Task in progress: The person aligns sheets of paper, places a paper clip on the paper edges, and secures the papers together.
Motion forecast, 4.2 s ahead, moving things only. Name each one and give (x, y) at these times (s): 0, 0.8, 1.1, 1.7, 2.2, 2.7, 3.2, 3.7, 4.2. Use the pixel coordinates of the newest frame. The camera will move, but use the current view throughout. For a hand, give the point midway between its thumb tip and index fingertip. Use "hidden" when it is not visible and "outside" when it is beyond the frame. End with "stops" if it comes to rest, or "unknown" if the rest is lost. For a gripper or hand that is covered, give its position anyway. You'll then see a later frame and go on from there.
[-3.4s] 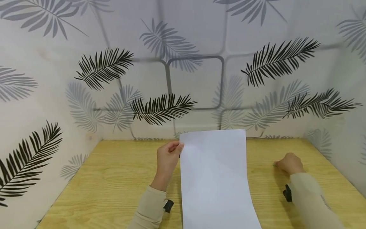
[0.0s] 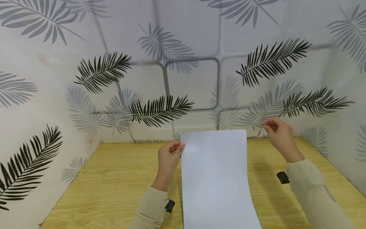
green paper clip: (262, 125) (244, 119) (234, 120) (221, 123) (210, 126) (206, 128) (202, 130) (199, 130) (197, 131)
right hand: (258, 124) (240, 119) (233, 119) (220, 121) (211, 125) (207, 126) (204, 127) (200, 128) (199, 128)

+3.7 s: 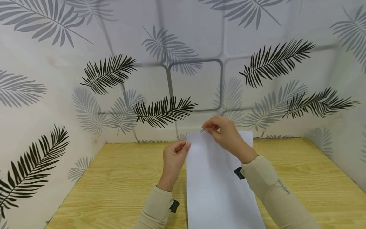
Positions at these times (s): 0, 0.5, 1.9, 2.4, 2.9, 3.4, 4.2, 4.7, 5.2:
stack of white paper sheets: (221, 183) (221, 183) (221, 184) (221, 185) (220, 185) (219, 185) (215, 186) stops

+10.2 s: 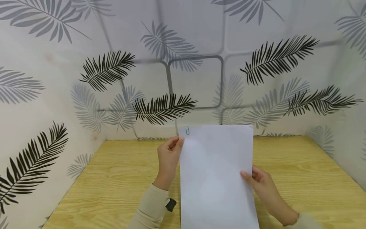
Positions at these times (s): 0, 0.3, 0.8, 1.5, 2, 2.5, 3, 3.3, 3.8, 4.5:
stack of white paper sheets: (217, 177) (217, 176) (222, 168) (218, 162) (216, 163) (213, 166) (214, 170) (213, 176) (213, 181) (212, 183)
green paper clip: (187, 130) (188, 129) (194, 120) (190, 118) (190, 119) (189, 123) (190, 127) (191, 133) (192, 140) (189, 149)
left hand: (184, 137) (184, 135) (191, 147) (189, 153) (187, 152) (186, 154) (187, 157) (187, 160) (186, 165) (186, 167)
right hand: (238, 163) (239, 164) (243, 158) (239, 153) (236, 154) (235, 157) (235, 160) (235, 163) (233, 166) (232, 169)

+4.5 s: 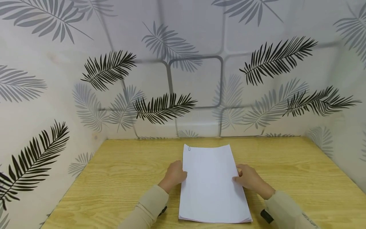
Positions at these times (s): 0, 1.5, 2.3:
right hand: (231, 168) (225, 174) unknown

